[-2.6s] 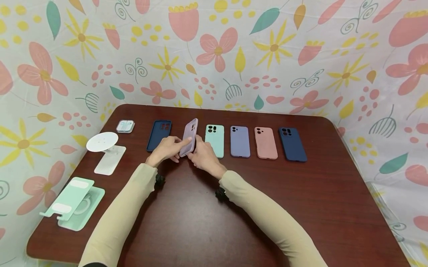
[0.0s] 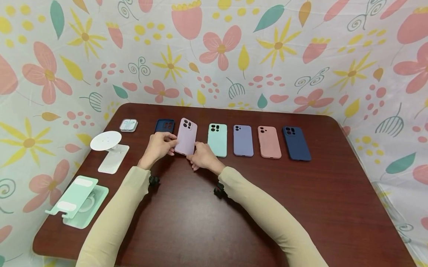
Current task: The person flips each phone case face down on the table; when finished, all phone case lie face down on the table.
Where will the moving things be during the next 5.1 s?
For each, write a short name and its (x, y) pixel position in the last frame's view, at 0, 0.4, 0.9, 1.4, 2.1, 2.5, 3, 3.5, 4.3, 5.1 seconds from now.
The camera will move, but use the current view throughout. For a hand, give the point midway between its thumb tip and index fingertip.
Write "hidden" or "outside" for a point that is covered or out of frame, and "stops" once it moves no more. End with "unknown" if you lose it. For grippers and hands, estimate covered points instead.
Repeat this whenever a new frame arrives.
left hand: (185, 140) (187, 144) (189, 149) (190, 149) (187, 146) (173, 140) (165, 140) (163, 141) (163, 144) (167, 138)
right hand: (196, 152) (198, 155) (200, 154) (200, 154) (201, 148) (188, 149) (176, 148) (175, 146) (176, 143) (172, 140)

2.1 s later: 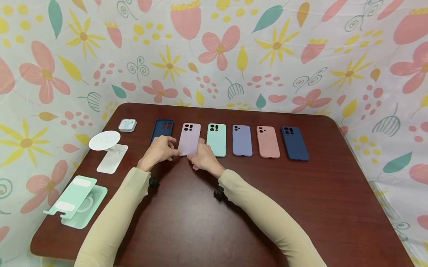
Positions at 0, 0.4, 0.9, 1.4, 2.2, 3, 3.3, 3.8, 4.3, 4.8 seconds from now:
left hand: (186, 146) (172, 140) (164, 140) (162, 141) (162, 144) (166, 138) (169, 142) (164, 135) (160, 134) (156, 134)
right hand: (200, 148) (187, 148) (175, 148) (174, 145) (175, 143) (171, 139) (168, 139) (167, 145) stops

